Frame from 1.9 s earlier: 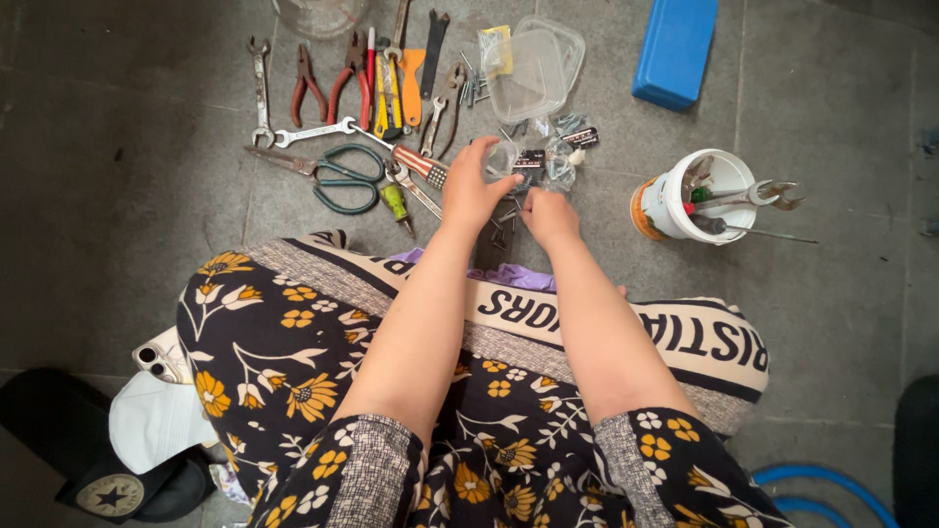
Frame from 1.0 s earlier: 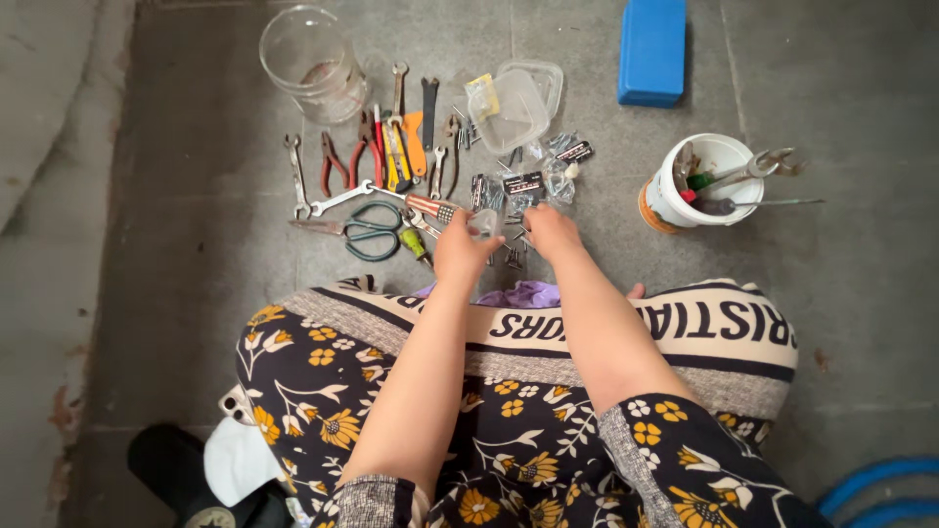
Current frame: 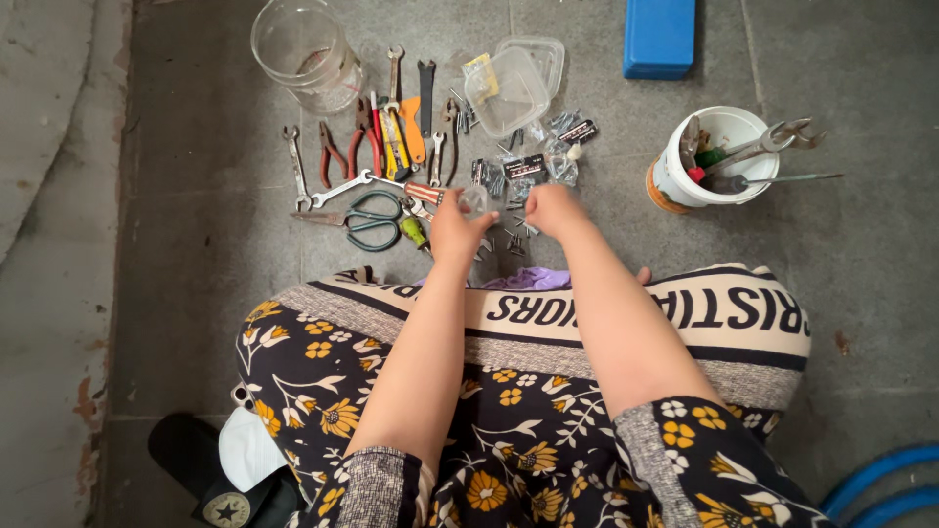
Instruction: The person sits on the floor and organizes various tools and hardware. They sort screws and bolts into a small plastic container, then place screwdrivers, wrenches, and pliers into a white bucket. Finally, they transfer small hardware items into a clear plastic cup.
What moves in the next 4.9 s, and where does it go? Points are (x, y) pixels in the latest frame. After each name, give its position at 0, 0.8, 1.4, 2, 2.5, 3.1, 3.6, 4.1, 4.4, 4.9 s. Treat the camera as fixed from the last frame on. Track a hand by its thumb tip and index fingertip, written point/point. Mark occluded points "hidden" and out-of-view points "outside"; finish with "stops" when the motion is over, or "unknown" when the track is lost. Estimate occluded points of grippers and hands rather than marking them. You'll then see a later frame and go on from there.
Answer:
right hand: (531, 217)/(532, 212) (509, 187)/(513, 181) (524, 213)/(530, 211) (526, 239)/(535, 227) (515, 200)/(523, 198) (521, 186)/(522, 189) (519, 229)/(528, 224) (520, 234)/(525, 223) (521, 235)/(524, 227) (515, 222)/(521, 220)

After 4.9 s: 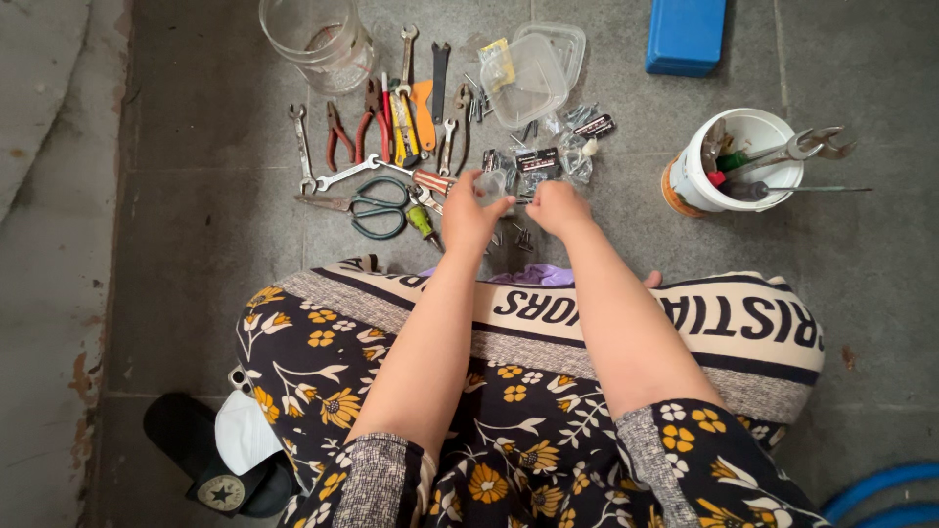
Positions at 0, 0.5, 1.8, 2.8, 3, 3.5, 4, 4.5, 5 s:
small clear plastic bag: (490, 186) (492, 185) (526, 174) stops
tarnished open-end wrench: (408, 59) (408, 59) (408, 59) (408, 59) (408, 59) (415, 32) outside (350, 40) outside
left hand: (513, 203)/(478, 173) (513, 202)/(480, 172) (132, 152)/(157, 137) (156, 132)/(180, 114) (158, 127)/(183, 108) (181, 121)/(209, 105) (291, 69)/(296, 56) (356, 98)/(362, 76) (335, 92)/(326, 82)
right hand: (531, 209)/(538, 207) (509, 181)/(510, 182) (451, 185)/(455, 176) (388, 108)/(407, 97) (372, 113)/(392, 107) (413, 66)/(423, 76) (356, 59)/(359, 61) outside outside

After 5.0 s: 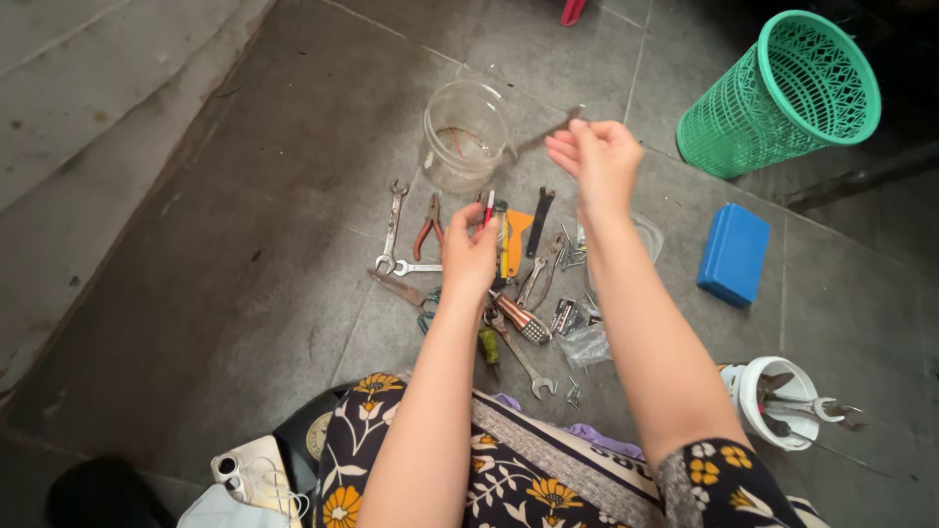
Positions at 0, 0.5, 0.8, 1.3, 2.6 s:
tarnished open-end wrench: (544, 133) (498, 139) (497, 145) (460, 140) (460, 140)
left hand: (494, 223)/(480, 208) (499, 224)/(491, 216) (502, 226)/(493, 217) (500, 223)/(493, 217) (503, 382)/(499, 375)
right hand: (578, 125)/(577, 131) (525, 122)/(523, 131) (515, 133)/(515, 143) (584, 177)/(577, 184) (556, 360)/(563, 358)

